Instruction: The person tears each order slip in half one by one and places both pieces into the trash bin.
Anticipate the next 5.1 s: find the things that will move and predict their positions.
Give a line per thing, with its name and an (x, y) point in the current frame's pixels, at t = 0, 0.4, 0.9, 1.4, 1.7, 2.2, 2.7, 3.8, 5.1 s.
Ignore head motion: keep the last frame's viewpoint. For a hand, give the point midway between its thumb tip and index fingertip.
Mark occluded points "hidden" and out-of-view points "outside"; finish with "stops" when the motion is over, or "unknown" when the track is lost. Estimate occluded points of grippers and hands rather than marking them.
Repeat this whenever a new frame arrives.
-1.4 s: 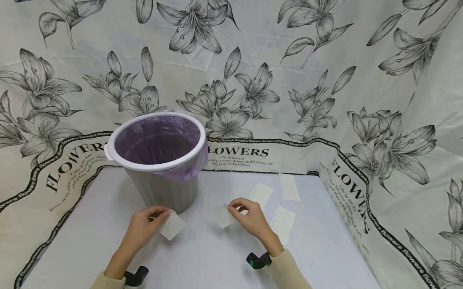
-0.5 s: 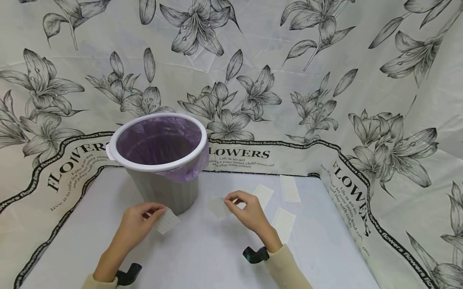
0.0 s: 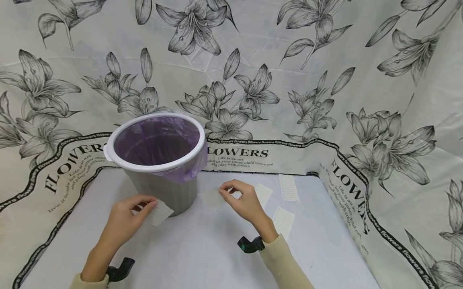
torn half of order slip: (161, 213) (157, 208) (157, 201) (157, 196) (155, 192) (151, 184) (149, 177) (141, 150) hidden
torn half of order slip: (213, 198) (208, 193) (204, 188) (196, 182) (191, 179) (185, 169) (177, 157) (178, 139) hidden
left hand: (165, 202) (161, 198) (158, 191) (160, 186) (160, 182) (157, 175) (156, 167) (146, 139) (165, 138)
right hand: (227, 190) (224, 186) (221, 183) (213, 176) (208, 172) (202, 163) (194, 150) (191, 131) (224, 141)

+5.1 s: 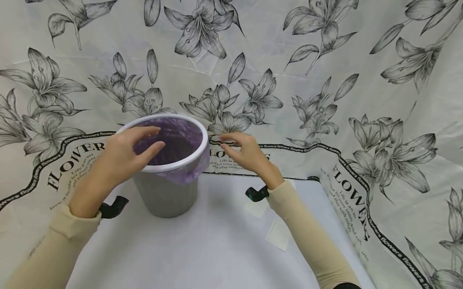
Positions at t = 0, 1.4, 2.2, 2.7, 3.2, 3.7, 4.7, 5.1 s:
white lined order slip: (257, 205) (257, 205) (256, 203) (246, 209) (234, 222) (232, 226) (227, 225) (227, 226)
left hand: (170, 139) (230, 226) (226, 226) (227, 222) (224, 223) (232, 225) (222, 222) (220, 222)
right hand: (228, 143) (261, 194) (268, 197) (257, 205) (249, 212) (240, 211) (239, 216) (239, 219)

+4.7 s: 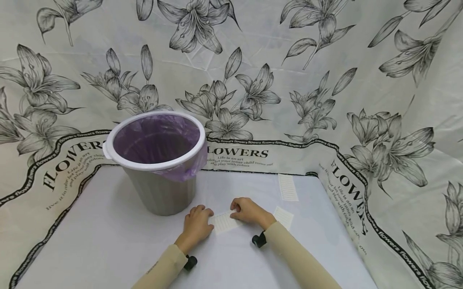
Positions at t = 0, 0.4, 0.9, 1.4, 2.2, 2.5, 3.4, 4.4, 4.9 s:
white lined order slip: (226, 222) (226, 223) (223, 226) (224, 224) (217, 231) (216, 227) (216, 231) (215, 234) (213, 234)
right hand: (238, 212) (238, 216) (234, 216) (229, 214) (225, 219) (227, 217) (225, 219) (225, 223) (225, 224)

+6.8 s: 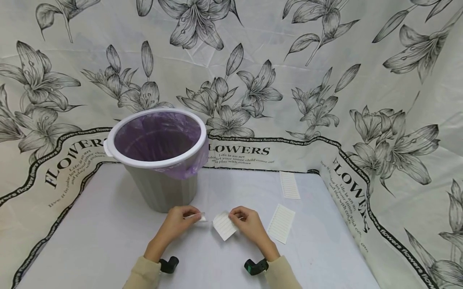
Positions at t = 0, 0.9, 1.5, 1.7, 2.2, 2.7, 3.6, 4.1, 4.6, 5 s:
white lined order slip: (224, 226) (229, 222) (228, 219) (224, 217) (212, 209) (206, 198) (192, 155) (185, 139) (184, 130) (179, 135)
torn half of order slip: (200, 218) (189, 219) (187, 220) (190, 219) (188, 216) (185, 208) (156, 173) (144, 156) (142, 138) (143, 134)
left hand: (209, 214) (194, 210) (194, 210) (195, 210) (193, 205) (190, 198) (153, 164) (142, 148) (142, 129) (144, 126)
right hand: (236, 215) (242, 211) (239, 207) (233, 204) (224, 198) (219, 185) (206, 145) (196, 130) (192, 120) (186, 126)

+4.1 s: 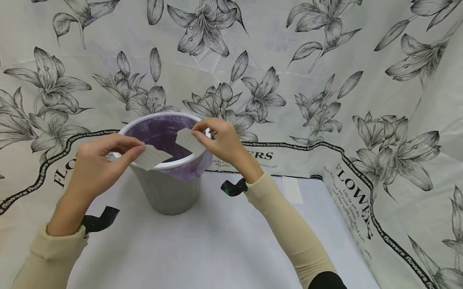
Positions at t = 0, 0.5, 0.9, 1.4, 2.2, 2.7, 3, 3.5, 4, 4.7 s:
torn half of order slip: (151, 157) (150, 140) (151, 136) (144, 133) (140, 132) (152, 139) (156, 141) hidden hidden hidden
left hand: (149, 149) (150, 131) (152, 128) (148, 123) (145, 122) (159, 131) (164, 133) (170, 126) (195, 149) (235, 206)
right hand: (201, 132) (198, 123) (192, 129) (187, 134) (186, 135) (193, 128) (204, 129) (225, 134) (252, 155) (258, 199)

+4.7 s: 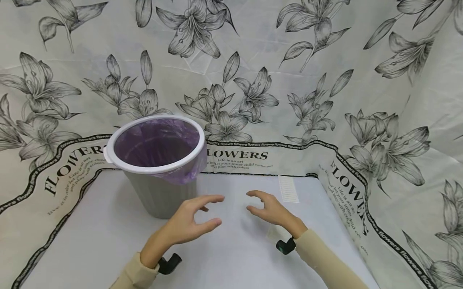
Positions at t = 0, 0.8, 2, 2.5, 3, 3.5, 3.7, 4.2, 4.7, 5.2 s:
white lined order slip: (279, 230) (279, 230) (279, 226) (270, 230) (264, 231) (256, 232) (254, 231) (253, 231) (247, 233) (243, 230)
left hand: (230, 208) (239, 232) (242, 232) (249, 229) (254, 223) (253, 220) (251, 218) (250, 220) (246, 220) (244, 220)
right hand: (254, 200) (273, 214) (283, 211) (281, 216) (274, 216) (264, 216) (262, 216) (259, 217) (254, 218) (248, 218)

